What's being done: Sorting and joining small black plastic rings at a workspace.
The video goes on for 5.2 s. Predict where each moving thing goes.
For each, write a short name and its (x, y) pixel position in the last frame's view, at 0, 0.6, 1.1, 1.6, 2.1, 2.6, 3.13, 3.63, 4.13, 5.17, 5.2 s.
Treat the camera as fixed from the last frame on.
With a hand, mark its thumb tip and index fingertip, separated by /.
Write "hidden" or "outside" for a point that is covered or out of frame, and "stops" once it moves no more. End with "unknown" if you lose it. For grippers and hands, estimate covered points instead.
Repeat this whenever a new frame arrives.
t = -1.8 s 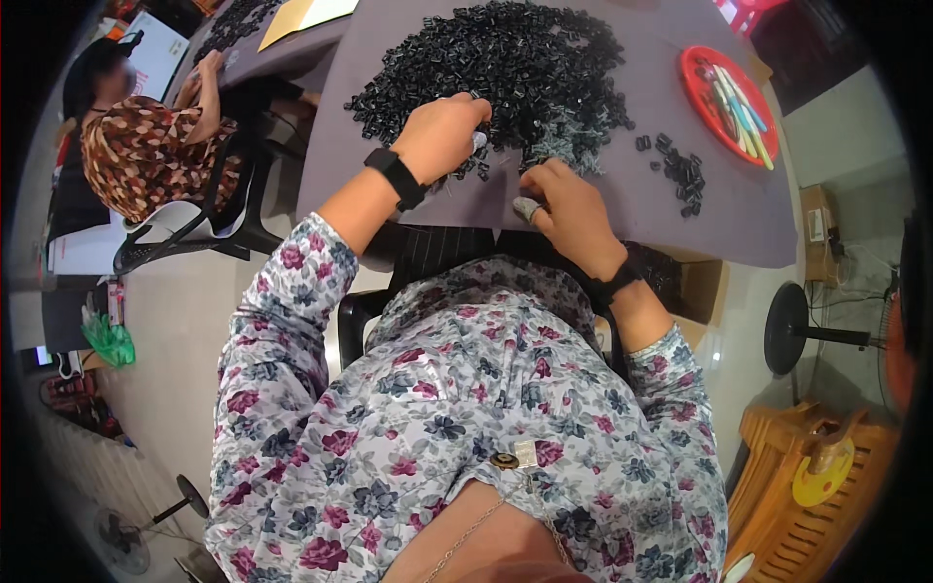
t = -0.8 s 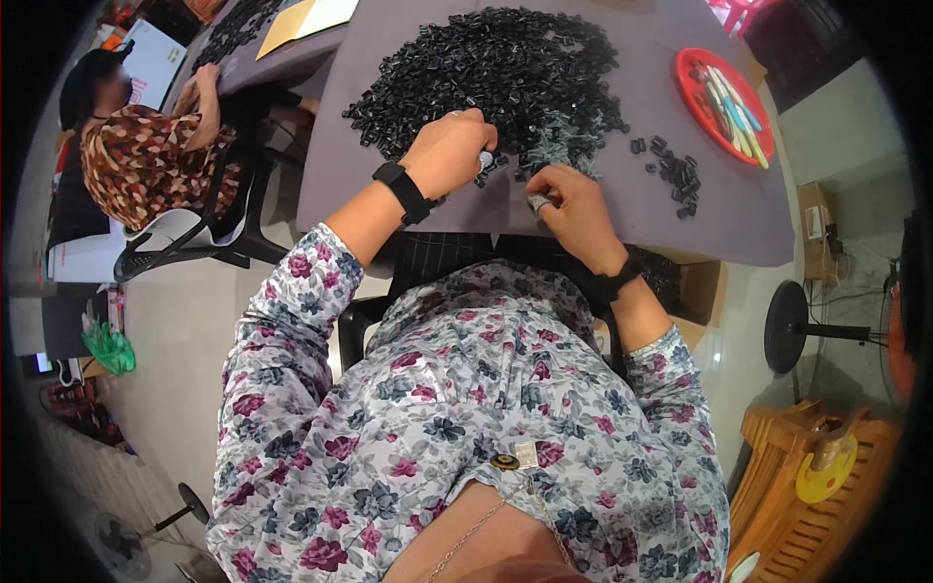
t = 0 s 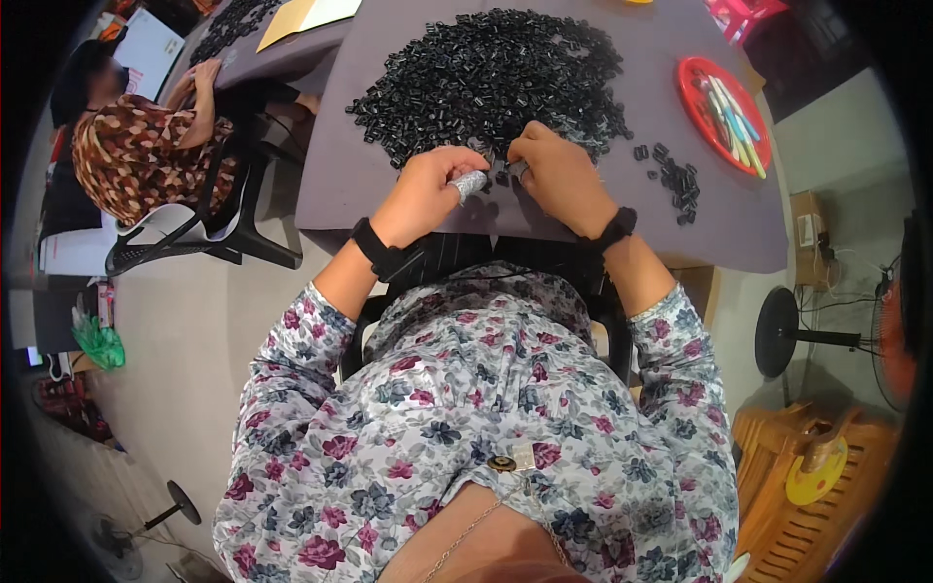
small black plastic ring: hidden hidden hidden hidden hidden hidden hidden (496, 144) (508, 167) stops
left hand: (459, 183)/(483, 168) (466, 187)/(491, 170) (487, 176)/(513, 166) (479, 177)/(500, 167) (493, 178)/(516, 171) (499, 183)/(517, 175) (493, 176)/(498, 172) (480, 140)/(490, 132) (494, 170)/(502, 160) (498, 172)/(511, 163) (499, 174)/(511, 165)
right hand: (530, 169)/(517, 160) (549, 185)/(550, 171) (563, 217)/(556, 204) (560, 216)/(556, 202) (555, 213)/(553, 200) (556, 211)/(551, 194) (609, 2)/outside (567, 25)/(558, 10) (536, 178)/(519, 162) (532, 179)/(522, 152) (532, 181)/(521, 154)

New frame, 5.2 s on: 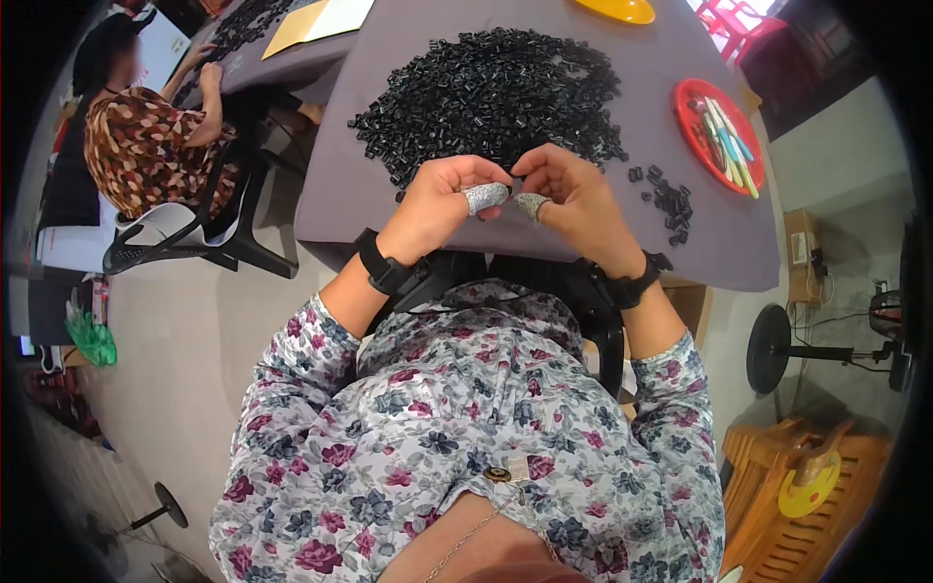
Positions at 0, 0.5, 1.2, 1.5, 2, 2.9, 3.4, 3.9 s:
small black plastic ring: (513, 187) (510, 192) (494, 191) (489, 201) (477, 206) (479, 204) (469, 195) (472, 193)
left hand: (497, 193)/(509, 185) (499, 200)/(509, 194) (481, 189)/(491, 183) (470, 200)/(481, 195) (457, 208)/(468, 200) (459, 205)/(469, 196) (451, 195)/(461, 186) (453, 194)/(462, 187)
right hand: (529, 201)/(519, 175) (522, 208)/(508, 183) outside (569, 120)/(569, 109) (565, 210)/(550, 190) (548, 211)/(541, 194) (518, 209)/(502, 198) (502, 176)/(490, 164)

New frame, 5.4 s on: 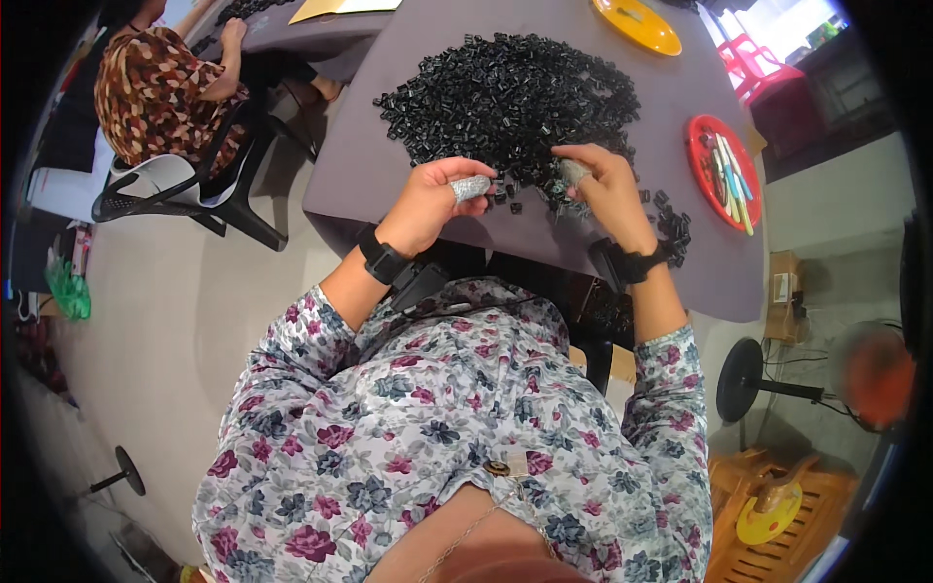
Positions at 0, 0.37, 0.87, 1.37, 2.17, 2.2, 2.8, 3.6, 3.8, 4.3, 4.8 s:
small black plastic ring: (494, 182) (511, 188) (515, 186) (516, 184) (505, 151) (506, 151) (495, 186) (504, 208) (505, 203) hidden hidden
left hand: (478, 179)/(490, 174) (494, 187)/(504, 178) (501, 188)/(508, 180) (497, 184)/(508, 176) (489, 154)/(507, 134) (490, 155)/(508, 135) (495, 202)/(512, 183) (489, 219)/(513, 198) (493, 212)/(511, 191) (498, 215)/(517, 196) (496, 246)/(523, 216)
right hand: (570, 173)/(555, 152) (535, 197)/(529, 185) (532, 197)/(523, 181) (533, 194)/(525, 177) (530, 164)/(512, 151) (530, 164)/(512, 151) (502, 223)/(497, 203) (512, 235)/(501, 221) (515, 233)/(505, 219) (504, 243)/(501, 221) (506, 260)/(502, 234)

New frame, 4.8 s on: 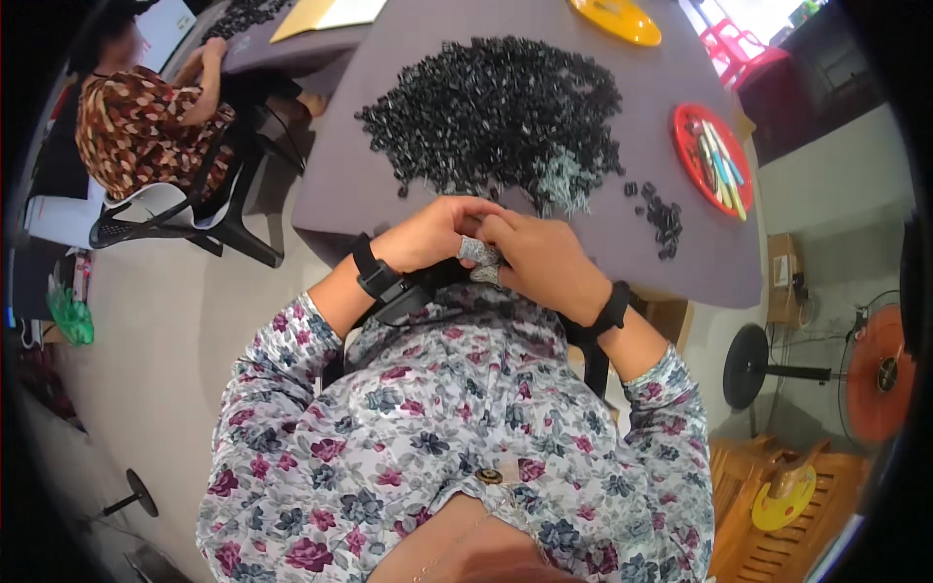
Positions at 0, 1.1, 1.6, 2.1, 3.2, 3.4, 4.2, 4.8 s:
left hand: (484, 252)/(510, 219) (481, 268)/(520, 240) (498, 270)/(520, 243) (477, 203)/(497, 190) (464, 207)/(479, 199) (458, 206)/(480, 196) (455, 211)/(474, 203) (462, 214)/(486, 201)
right hand: (495, 265)/(489, 239) (490, 283)/(508, 265) (504, 287)/(512, 271) (613, 183)/(618, 175) (596, 215)/(594, 198) (561, 223)/(556, 205) (551, 222)/(541, 212) (562, 214)/(557, 200)

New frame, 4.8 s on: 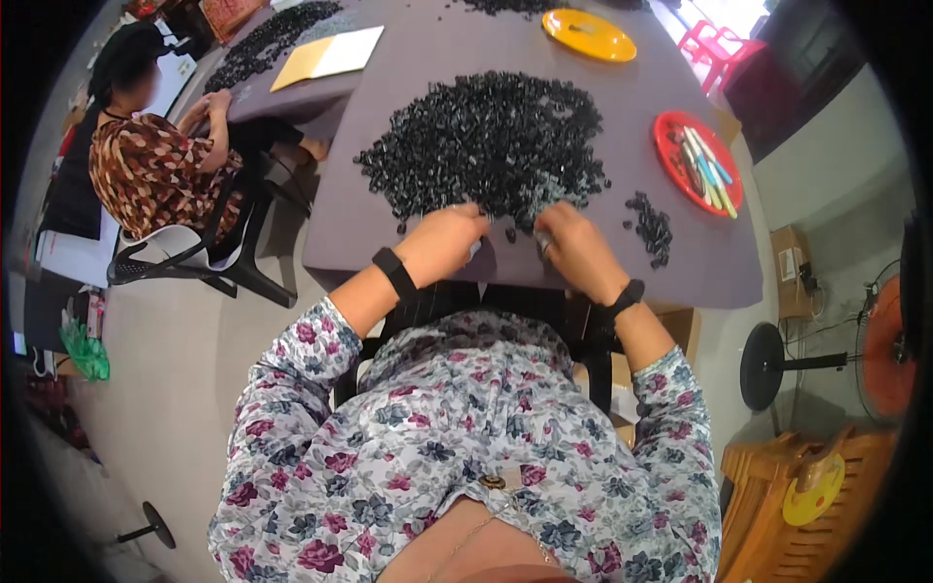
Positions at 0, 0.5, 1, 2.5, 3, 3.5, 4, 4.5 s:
small black plastic ring: hidden hidden hidden hidden (532, 241) (530, 240) (519, 210) (511, 237)
left hand: (460, 247)/(481, 232) (451, 246)/(476, 233) (489, 244)/(496, 238) (509, 211)/(510, 206) (519, 251)/(526, 245) (509, 245)/(523, 233) (508, 213)/(516, 206) (495, 239)/(508, 230)
right hand: (554, 238)/(547, 225) (543, 247)/(534, 234) (564, 252)/(559, 237) (569, 240)/(565, 228) (558, 245)/(549, 230) (549, 253)/(541, 232) (584, 196)/(576, 184) (530, 246)/(523, 227)

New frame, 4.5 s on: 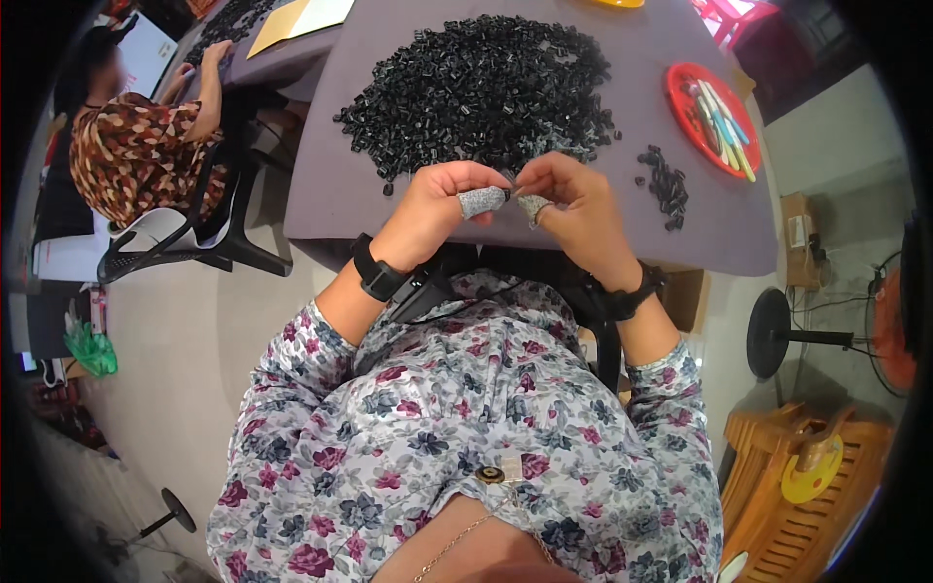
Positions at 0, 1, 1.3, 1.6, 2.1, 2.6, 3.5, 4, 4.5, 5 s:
small black plastic ring: hidden hidden hidden hidden hidden hidden (514, 190) (512, 193) (516, 196) (505, 208)
left hand: (493, 195)/(507, 185) (441, 174)/(450, 164) (445, 176)/(471, 164) (436, 175)/(461, 162) (451, 178)/(472, 167) (460, 176)/(470, 170) (504, 199)/(509, 193) (503, 201)/(510, 195) (505, 200)/(512, 198) (490, 213)/(502, 208)
right hand: (532, 203)/(524, 182) (564, 216)/(560, 205) (559, 223)/(556, 209) (560, 225)/(555, 210) (557, 226)/(553, 210) (557, 221)/(553, 209) (526, 210)/(519, 183) (526, 211)/(517, 185) (527, 214)/(518, 187) (523, 223)/(511, 198)

